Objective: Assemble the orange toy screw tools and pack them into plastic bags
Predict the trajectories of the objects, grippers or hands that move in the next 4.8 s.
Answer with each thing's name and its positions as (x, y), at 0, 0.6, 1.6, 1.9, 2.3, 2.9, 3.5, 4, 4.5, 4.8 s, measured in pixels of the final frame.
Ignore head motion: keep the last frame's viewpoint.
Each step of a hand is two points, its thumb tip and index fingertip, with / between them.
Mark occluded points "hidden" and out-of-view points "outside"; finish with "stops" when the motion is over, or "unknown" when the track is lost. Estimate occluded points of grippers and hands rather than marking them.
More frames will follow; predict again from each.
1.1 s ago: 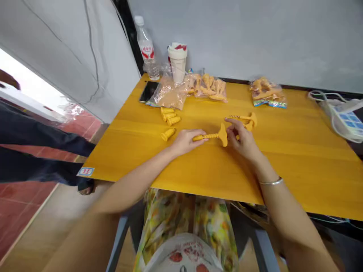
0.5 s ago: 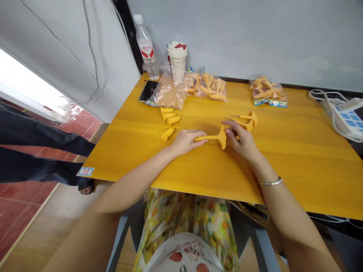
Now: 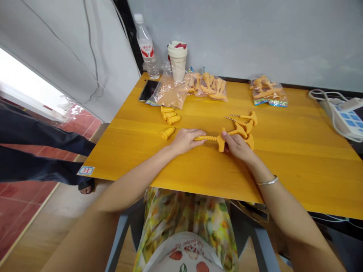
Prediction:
orange T-handle corkscrew: (217, 141) (218, 140) (217, 139) (217, 140) (219, 140) (211, 149) (213, 157) stops
orange T-handle corkscrew: (248, 141) (248, 141) (248, 141) (248, 141) (248, 141) (244, 139) (239, 138) (233, 135) (226, 130) (220, 134)
orange T-handle corkscrew: (238, 130) (238, 130) (238, 130) (238, 130) (238, 130) (237, 129) (231, 130) (229, 128) (239, 129) (239, 129)
orange corkscrew sleeve: (200, 138) (200, 140) (201, 139) (200, 139) (202, 141) (196, 149) (194, 156) stops
orange corkscrew sleeve: (168, 133) (168, 133) (168, 133) (168, 133) (168, 133) (168, 133) (169, 132) (198, 127) (203, 130) (204, 134)
left hand: (205, 140)/(206, 136) (206, 141)/(204, 138) (207, 140)/(205, 136) (206, 140)/(206, 136) (209, 143)/(206, 138) (203, 152)/(198, 151) (174, 136)/(165, 131) (196, 131)/(200, 128) (208, 133)/(208, 128) (210, 138)/(212, 132)
right hand: (221, 132)/(224, 150) (214, 138)/(217, 151) (223, 129)/(218, 142) (214, 141)/(212, 134) (215, 138)/(218, 150) (236, 137)/(238, 137) (233, 137)/(232, 136) (226, 131)/(224, 127) (223, 132)/(219, 130) (215, 137)/(209, 131)

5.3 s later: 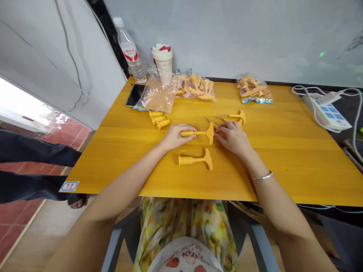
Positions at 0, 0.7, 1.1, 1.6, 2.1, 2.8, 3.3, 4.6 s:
orange T-handle corkscrew: (206, 134) (209, 139) (209, 132) (210, 134) (210, 137) (207, 138) (208, 136) (200, 144)
orange T-handle corkscrew: (216, 126) (216, 126) (216, 126) (216, 126) (216, 126) (216, 126) (216, 126) (226, 128)
orange corkscrew sleeve: (188, 134) (190, 136) (188, 133) (190, 135) (190, 136) (188, 137) (191, 134) (185, 142)
left hand: (196, 136)/(197, 133) (198, 139)/(199, 135) (197, 134)/(197, 131) (199, 136)/(200, 132) (199, 138)/(200, 133) (199, 142)/(197, 138) (200, 137)/(199, 133) (195, 142)/(192, 140)
right hand: (216, 134)/(216, 135) (209, 134)/(208, 145) (216, 129)/(211, 119) (215, 127)/(211, 145) (210, 131)/(209, 144) (206, 140)/(206, 136) (213, 127)/(207, 137) (227, 127)/(227, 127)

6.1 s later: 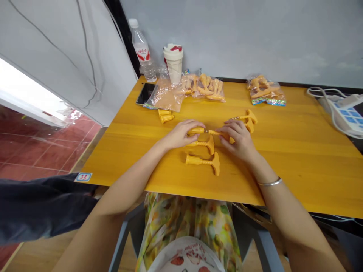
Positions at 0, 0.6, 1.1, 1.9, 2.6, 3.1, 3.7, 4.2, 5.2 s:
orange T-handle corkscrew: (220, 134) (218, 136) (216, 133) (221, 133) (206, 130) stops
orange T-handle corkscrew: (248, 125) (248, 125) (248, 125) (248, 125) (248, 125) (248, 125) (241, 124) (232, 125) (217, 136)
orange corkscrew sleeve: (167, 118) (167, 118) (167, 118) (167, 118) (167, 118) (167, 118) (169, 119) (181, 117) (195, 132)
left hand: (198, 135)/(205, 129) (205, 136)/(206, 132) (203, 135)/(205, 131) (207, 134)/(207, 129) (197, 133)/(199, 129) (198, 131)/(197, 123) (173, 122)/(171, 117) (186, 120)/(184, 115) (204, 135)/(206, 132)
right hand: (220, 137)/(215, 132) (217, 139)/(213, 132) (221, 133)/(218, 121) unknown

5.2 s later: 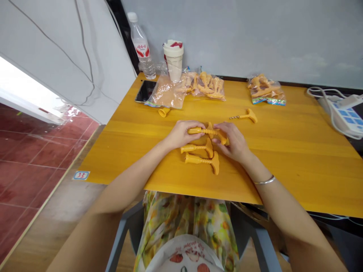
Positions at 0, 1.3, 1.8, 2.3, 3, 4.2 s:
orange T-handle corkscrew: (218, 134) (218, 137) (218, 133) (218, 133) (222, 136) (200, 119)
orange corkscrew sleeve: (195, 131) (198, 136) (198, 134) (198, 132) (204, 134) (184, 121)
orange corkscrew sleeve: (164, 112) (164, 112) (164, 112) (164, 112) (164, 112) (171, 105)
left hand: (204, 134)/(206, 131) (207, 138)/(207, 133) (206, 136)/(205, 132) (206, 135)/(207, 130) (209, 137)/(208, 132) (181, 107)/(175, 107)
right hand: (214, 139)/(211, 127) (220, 131)/(216, 144) (219, 135)/(216, 134) (221, 132)/(219, 120) (223, 122)/(224, 142) (226, 128)/(221, 126)

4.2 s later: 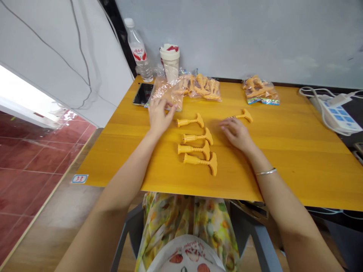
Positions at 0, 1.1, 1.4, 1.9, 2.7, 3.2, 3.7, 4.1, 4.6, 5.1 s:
orange T-handle corkscrew: (244, 116) (234, 121) (229, 118) (216, 129) (214, 137) (216, 135) (215, 135) (215, 137) (212, 136) (215, 133)
orange corkscrew sleeve: (168, 107) (180, 116) (187, 126) (193, 131) (194, 134) (196, 135) (194, 133) (198, 136) (195, 135) (197, 133)
left hand: (178, 109)/(173, 109) (184, 121)/(186, 112) (194, 129)/(196, 123) (201, 134)/(204, 128) (203, 137)/(204, 133) (204, 137)/(204, 132) (203, 136)/(203, 131) (204, 138)/(205, 132) (202, 138)/(202, 132) (201, 138)/(203, 127)
right hand: (223, 128)/(217, 126) (236, 123)/(235, 119) (230, 123)/(228, 116) (216, 131)/(214, 124) (220, 126)/(212, 140) (217, 130)/(214, 144) (214, 137)/(214, 126) (217, 128)/(216, 147) (209, 140)/(209, 133) (214, 134)/(217, 142)

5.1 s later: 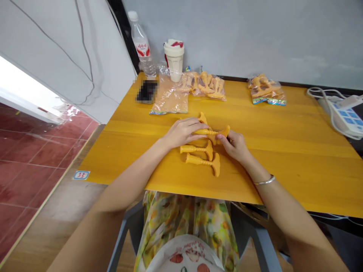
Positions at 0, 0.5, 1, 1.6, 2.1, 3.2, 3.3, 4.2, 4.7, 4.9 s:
orange T-handle corkscrew: (206, 150) (206, 150) (206, 150) (206, 150) (206, 150) (206, 150) (206, 150) (206, 150) (201, 160) (205, 158)
orange T-handle corkscrew: (210, 138) (210, 138) (210, 138) (210, 138) (210, 138) (199, 135) (200, 135) (209, 136) (215, 136) (215, 136)
orange T-handle corkscrew: (202, 118) (202, 118) (202, 118) (200, 119) (200, 118) (209, 115) stops
orange T-handle corkscrew: (220, 133) (238, 125) (237, 125) (233, 127) (229, 130) (215, 126) stops
orange corkscrew sleeve: (193, 159) (193, 159) (193, 159) (193, 159) (193, 159) (193, 159) (193, 159) (193, 159) (192, 175) (194, 173)
orange corkscrew sleeve: (187, 149) (187, 149) (187, 149) (187, 149) (187, 149) (187, 149) (187, 149) (187, 149) (187, 149) (189, 167)
orange corkscrew sleeve: (192, 138) (192, 138) (192, 138) (192, 138) (192, 138) (183, 143) (184, 143) (197, 135) stops
orange corkscrew sleeve: (185, 121) (185, 121) (185, 121) (186, 121) (186, 119) (195, 115) stops
orange corkscrew sleeve: (201, 132) (220, 124) (221, 124) (219, 124) (215, 125) (201, 121) stops
left hand: (205, 137)/(207, 126) (187, 113)/(188, 104) (186, 113)/(187, 109) (190, 125)/(188, 116) (185, 122)/(186, 116) (190, 143)/(184, 142) (190, 142)/(187, 142) (171, 117)/(174, 101) (175, 121)/(175, 103) (184, 138)/(182, 125)
right hand: (218, 134)/(220, 142) (243, 115)/(239, 131) (240, 118)/(239, 132) (234, 122)/(237, 125) (233, 124)/(235, 126) (218, 131)/(216, 125) (218, 131)/(215, 125) (210, 140)/(205, 133) (201, 163)/(197, 141) (207, 171)/(206, 147)

